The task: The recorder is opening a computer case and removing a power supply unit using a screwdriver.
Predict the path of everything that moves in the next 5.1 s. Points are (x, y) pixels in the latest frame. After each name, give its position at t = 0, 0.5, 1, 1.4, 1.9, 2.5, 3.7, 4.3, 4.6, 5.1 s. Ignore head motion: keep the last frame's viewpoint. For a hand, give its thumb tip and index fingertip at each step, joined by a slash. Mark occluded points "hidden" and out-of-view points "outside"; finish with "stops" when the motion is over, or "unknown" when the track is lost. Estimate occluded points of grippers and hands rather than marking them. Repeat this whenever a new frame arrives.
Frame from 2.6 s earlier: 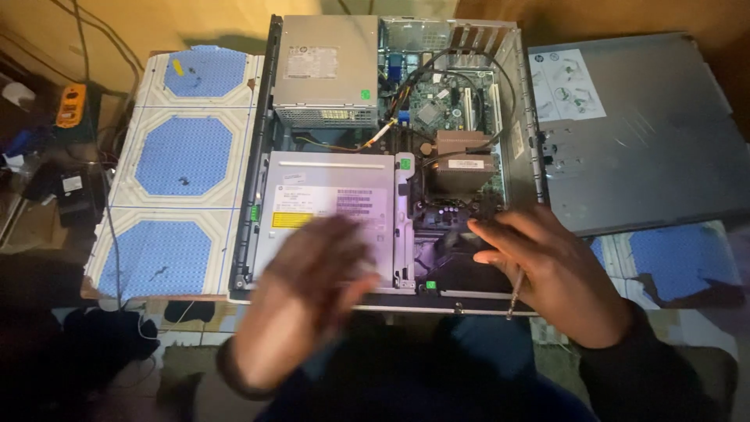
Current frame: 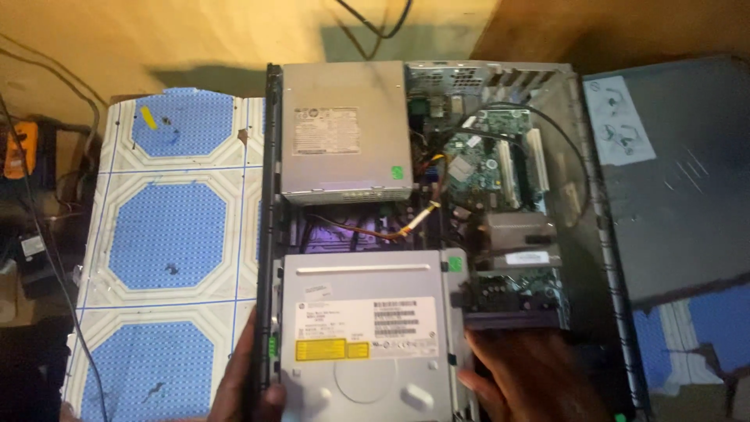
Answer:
open desktop computer case: (445, 252) (422, 250) (389, 255) (368, 259) (385, 244) (453, 263) stops
clear-handled screwdriver: hidden hidden (662, 302) (669, 314) (592, 317) (534, 315) (497, 298) hidden hidden hidden
right hand: (466, 385)/(472, 329) (597, 390)/(606, 349) (675, 326)/(678, 295) (673, 334)/(685, 315) (605, 330)/(597, 309) (551, 338)/(535, 312) (487, 338)/(530, 309) (478, 330)/(520, 313) (477, 335)/(525, 313) (480, 321)/(519, 312)

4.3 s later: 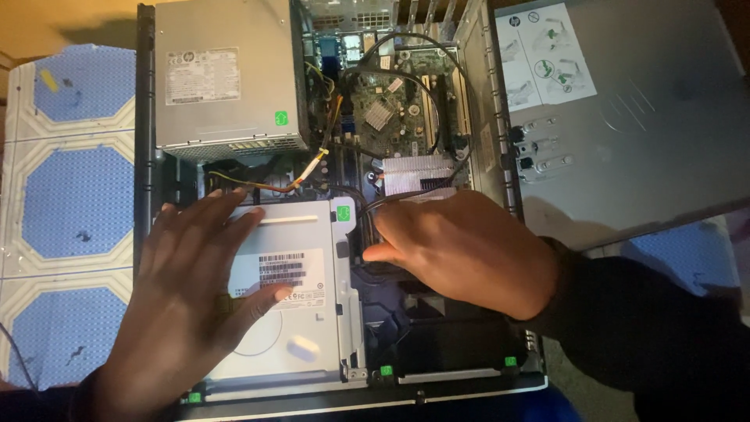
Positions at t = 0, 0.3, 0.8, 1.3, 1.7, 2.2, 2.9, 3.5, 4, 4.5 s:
right hand: (373, 266)/(413, 246) (365, 270)/(416, 245) (373, 257)/(416, 245) (369, 270)/(410, 250) (366, 269)/(407, 250) (381, 261)/(402, 250) (394, 257)/(403, 232) (392, 249)/(379, 232) (383, 270)/(391, 247) (393, 260)/(392, 242)

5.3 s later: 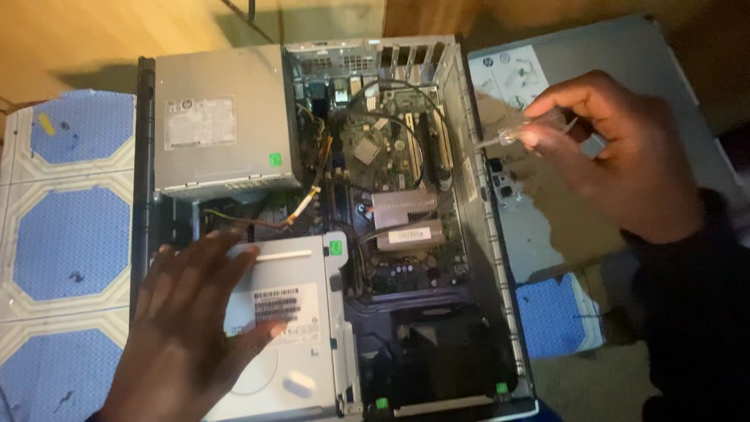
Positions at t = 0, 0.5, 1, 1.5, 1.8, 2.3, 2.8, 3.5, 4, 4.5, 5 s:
clear-handled screwdriver: (516, 134) (498, 98) (471, 58) (461, 64) (465, 72) (463, 77) (458, 82) (458, 89) (446, 89) (453, 90) (452, 87)
left hand: (275, 329)/(240, 257) (280, 323)/(246, 249) (280, 321)/(252, 251) (275, 313)/(251, 278) (266, 318)/(248, 311) (274, 311)/(245, 301) (279, 322)/(253, 272) (267, 309)/(242, 290) (236, 278)/(230, 260) (233, 183)/(220, 84) (222, 165)/(238, 86)
right hand: (526, 144)/(534, 121) (492, 115)/(498, 101) (467, 72)/(471, 57) (459, 77)/(464, 63) (462, 85)/(467, 69) (463, 87)/(469, 70) (457, 91)/(462, 72) (459, 97)/(459, 77) (443, 106)/(435, 79) stops

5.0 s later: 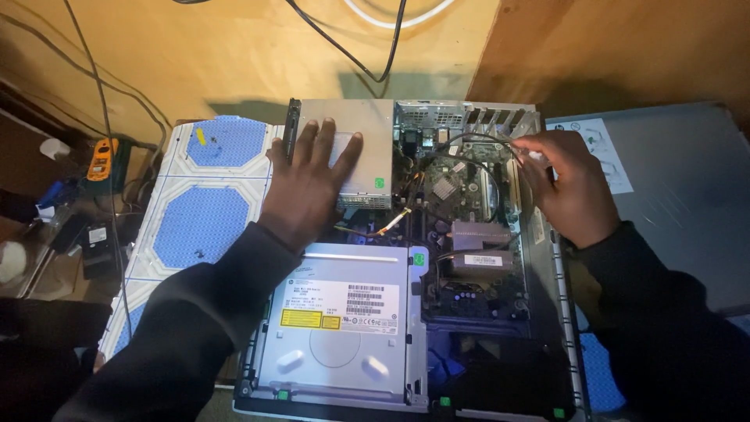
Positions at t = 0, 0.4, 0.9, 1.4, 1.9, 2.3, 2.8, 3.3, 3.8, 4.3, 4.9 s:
gray metal power supply unit: (343, 152) (344, 146) (342, 137) (339, 137) (346, 133) (344, 131) (344, 130) (344, 129) (341, 127) (339, 110) (341, 109)
clear-handled screwdriver: (530, 152) (531, 152) (530, 154) (441, 134) (411, 122) (390, 113) (391, 112) (393, 112) (395, 113) (390, 80) (396, 80)
left hand: (329, 192)/(357, 135) (339, 204)/(350, 134) (327, 183)/(329, 129) (328, 178)/(317, 126) (329, 175)/(295, 115) (332, 172)/(280, 108) (328, 167)/(274, 106) (306, 165)/(289, 113) (306, 156)/(283, 99) (330, 131)/(289, 76) (333, 126)/(298, 77)
right hand: (522, 166)/(520, 144) (524, 164)/(520, 143) (525, 160)/(516, 142) (455, 154)/(436, 113) (399, 172)/(383, 114) (387, 173)/(384, 108) (393, 166)/(381, 107) (387, 161)/(378, 106) (381, 149)/(381, 94) (373, 134)/(387, 90) (374, 133)/(392, 91)

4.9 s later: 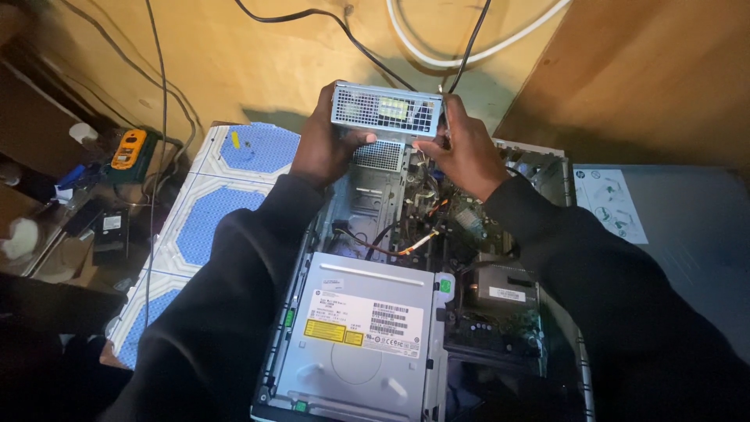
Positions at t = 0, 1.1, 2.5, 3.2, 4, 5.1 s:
gray metal power supply unit: (386, 120) (386, 113) (384, 109) (387, 108) (383, 105) (383, 100)
left hand: (379, 136)/(349, 84) (362, 129)/(351, 104) (371, 128)/(352, 86) (368, 127)/(346, 87) (366, 165)/(320, 100) (358, 143)/(322, 97)
right hand: (414, 146)/(437, 108) (416, 138)/(436, 71) (415, 138)/(436, 81) (416, 134)/(437, 70) (412, 128)/(428, 67) (406, 119)/(424, 68)

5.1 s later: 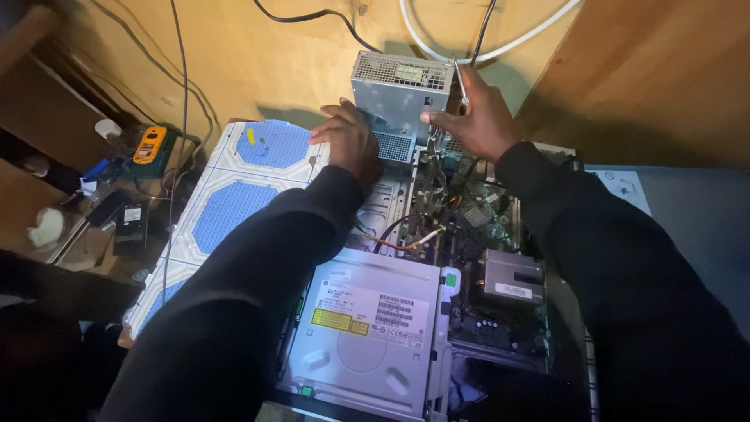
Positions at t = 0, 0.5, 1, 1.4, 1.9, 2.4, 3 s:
gray metal power supply unit: (400, 101) (397, 104) (398, 103) (396, 105) (393, 103) (391, 101) (383, 99)
clear-handled screwdriver: (462, 87) (458, 91) (458, 90) (460, 90) (456, 88) (455, 82) (438, 75)
left hand: (374, 144)/(340, 98) (371, 150)/(339, 105) (373, 155)/(339, 102) (385, 133)/(356, 94) (378, 134)/(350, 78) (397, 141)/(346, 79) (358, 120)/(348, 90)
right hand: (422, 120)/(440, 70) (418, 120)/(437, 80) (419, 118)/(433, 79) (420, 121)/(437, 82) (417, 119)/(434, 69) (416, 116)/(432, 65) (405, 100)/(421, 51)

